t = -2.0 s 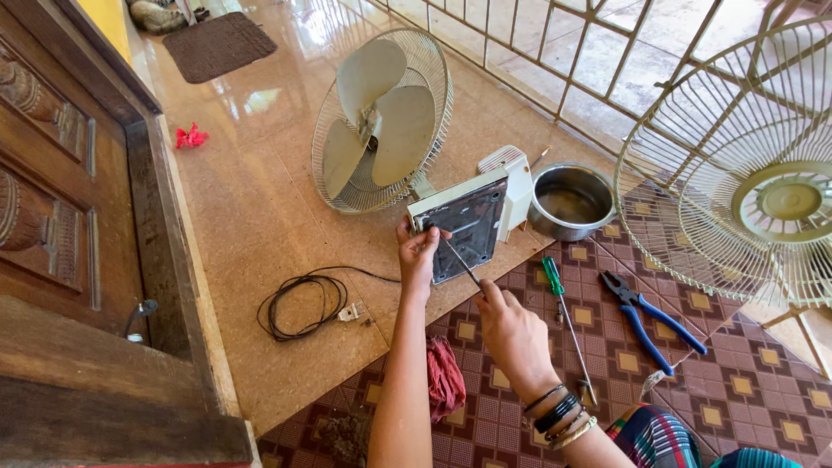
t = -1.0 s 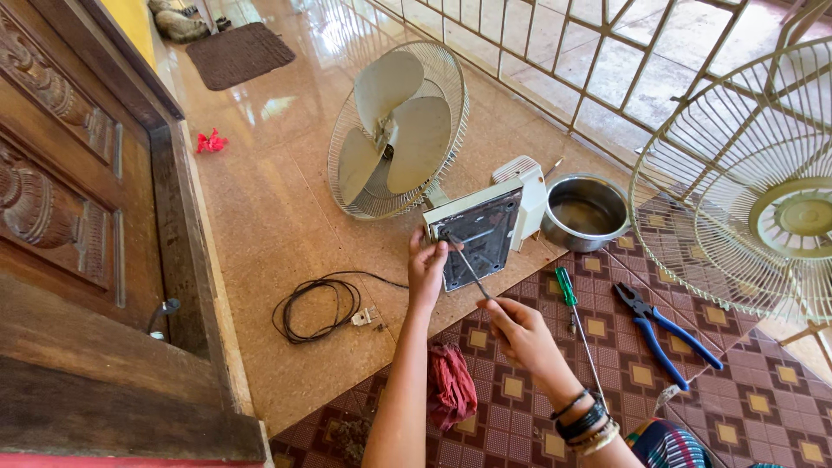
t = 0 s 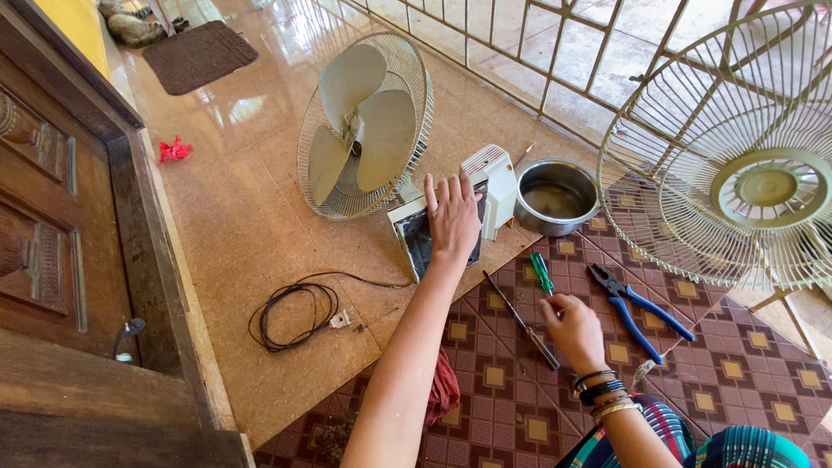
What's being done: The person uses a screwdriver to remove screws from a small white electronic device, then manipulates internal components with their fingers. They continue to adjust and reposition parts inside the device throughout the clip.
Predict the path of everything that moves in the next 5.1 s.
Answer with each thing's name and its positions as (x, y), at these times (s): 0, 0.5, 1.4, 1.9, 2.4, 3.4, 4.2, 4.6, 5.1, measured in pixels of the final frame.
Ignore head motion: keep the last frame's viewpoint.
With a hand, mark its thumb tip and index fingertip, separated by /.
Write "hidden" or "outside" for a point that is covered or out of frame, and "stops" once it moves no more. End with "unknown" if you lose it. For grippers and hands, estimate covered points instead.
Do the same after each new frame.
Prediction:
small screw: hidden hidden (498, 282) (494, 290) (481, 269) (458, 236) hidden hidden hidden
left hand: (478, 191)/(459, 168) (454, 219)/(444, 199) (498, 282)/(495, 272) (489, 301)/(488, 289) (463, 236)/(447, 208) (456, 249)/(443, 208) (453, 239)/(455, 232) (463, 246)/(448, 215) (458, 245)/(442, 206)
right hand: (542, 303)/(548, 302) (542, 311)/(563, 315) (507, 296)/(502, 289) (503, 300)/(499, 290) (494, 282)/(494, 278) (459, 241)/(465, 245) (463, 269)/(467, 263) stops

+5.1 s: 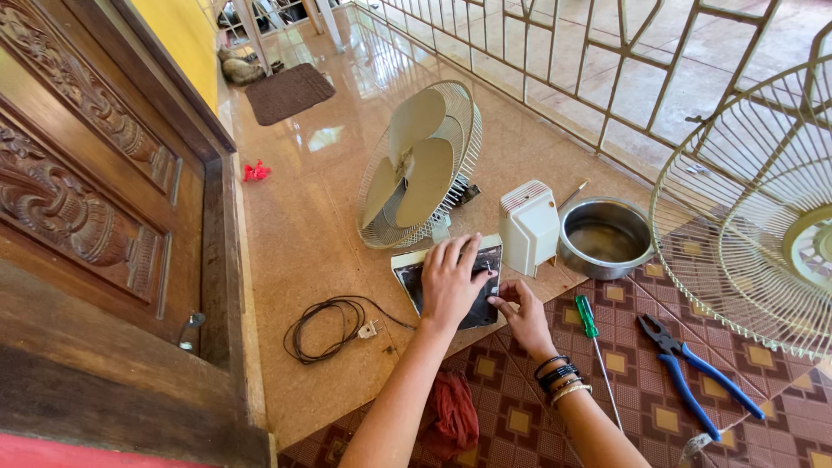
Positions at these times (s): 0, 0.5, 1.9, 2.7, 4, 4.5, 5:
right hand: (491, 301)/(502, 294) (493, 300)/(503, 291) (489, 268)/(483, 276) (484, 274)/(486, 232) (488, 274)/(492, 235) (488, 273)/(499, 270) (489, 275)/(497, 271)

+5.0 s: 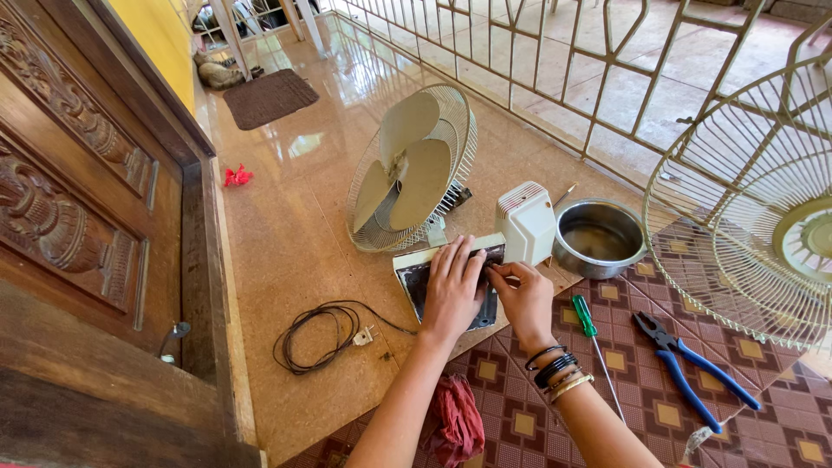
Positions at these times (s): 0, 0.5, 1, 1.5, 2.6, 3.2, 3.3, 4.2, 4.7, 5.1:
white table fan: (428, 224) (425, 221) (425, 221) (425, 219) (422, 213) (426, 208) (427, 207) (432, 211) stops
right hand: (489, 273)/(497, 269) (496, 272)/(494, 268) (493, 272)/(497, 270) (498, 273)/(495, 269) (496, 273)/(494, 269) (483, 269)/(481, 231) (487, 266)/(484, 232) (493, 270)/(500, 261) (493, 273)/(502, 268) (494, 267)/(501, 257)

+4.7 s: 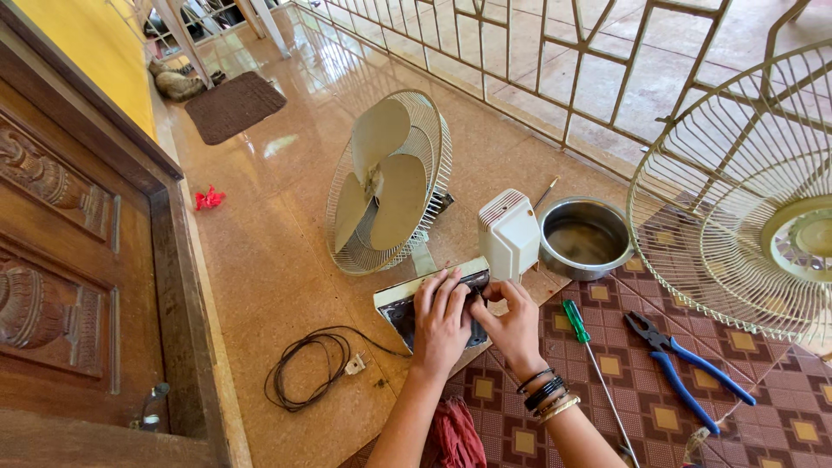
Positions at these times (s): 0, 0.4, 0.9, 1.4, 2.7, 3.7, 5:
left hand: (463, 305)/(462, 286) (462, 300)/(460, 285) (462, 299)/(459, 288) (466, 296)/(461, 280) (483, 310)/(458, 277) (480, 296)/(444, 247) (463, 302)/(467, 260)

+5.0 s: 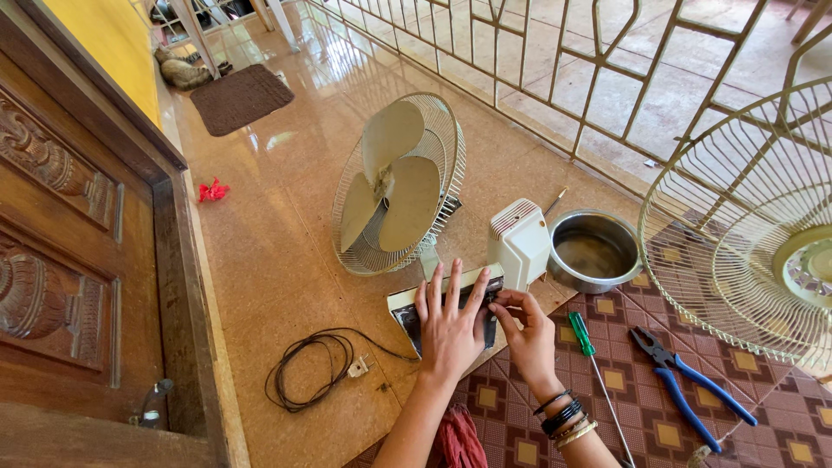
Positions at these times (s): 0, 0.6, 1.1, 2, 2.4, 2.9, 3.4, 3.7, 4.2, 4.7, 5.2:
left hand: (479, 310)/(487, 270) (482, 322)/(483, 285) (479, 324)/(482, 286) (478, 323)/(480, 289) (477, 323)/(481, 290) (482, 323)/(481, 293) (482, 318)/(481, 292) (484, 318)/(482, 290) (484, 316)/(480, 291) (483, 308)/(490, 298) (484, 306)/(487, 298)
right hand: (495, 308)/(501, 295) (490, 313)/(493, 301) (491, 311)/(502, 299) (499, 320)/(494, 309) (503, 316)/(498, 309) (494, 315)/(496, 305) (492, 310)/(507, 272) (492, 309)/(499, 269) (489, 306)/(498, 268) (493, 309)/(495, 271) (533, 362)/(534, 351)

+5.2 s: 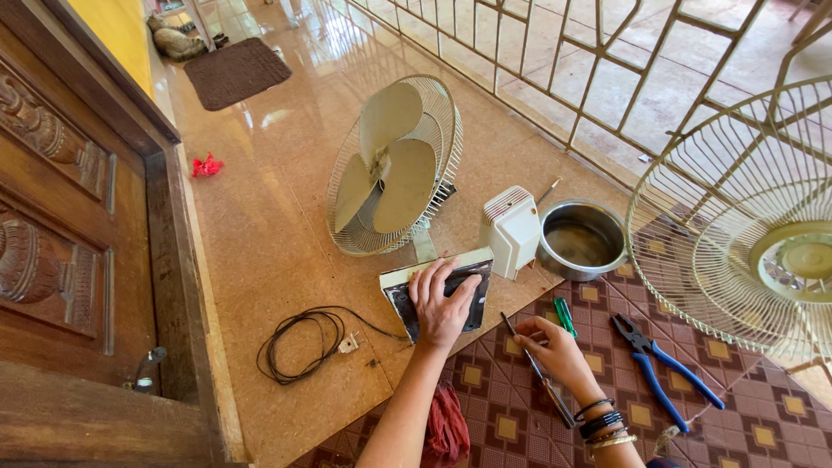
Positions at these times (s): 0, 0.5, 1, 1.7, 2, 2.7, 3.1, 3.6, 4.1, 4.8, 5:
brown-handled screwdriver: (538, 372) (538, 372) (538, 370) (538, 368) (534, 355) (528, 354) (533, 358) (540, 357) (540, 354) (542, 354) (526, 361)
left hand: (472, 283)/(476, 276) (480, 285)/(476, 283) (454, 308)/(436, 296) (407, 302)/(397, 274) (406, 301)/(396, 274) (483, 285)/(481, 277) (485, 279)/(478, 273) (490, 284)/(475, 283) (485, 283)/(475, 289) (483, 287)/(474, 288) (461, 294)/(448, 286)
right hand: (516, 339)/(518, 329) (509, 333)/(510, 325) (501, 328)/(503, 321) (532, 366)/(543, 360) (528, 363)/(530, 362) (529, 359)/(532, 347) (535, 367)/(536, 357) (539, 363)/(540, 354) (541, 364)/(539, 355) (541, 361)/(539, 353) (523, 368)/(522, 356)

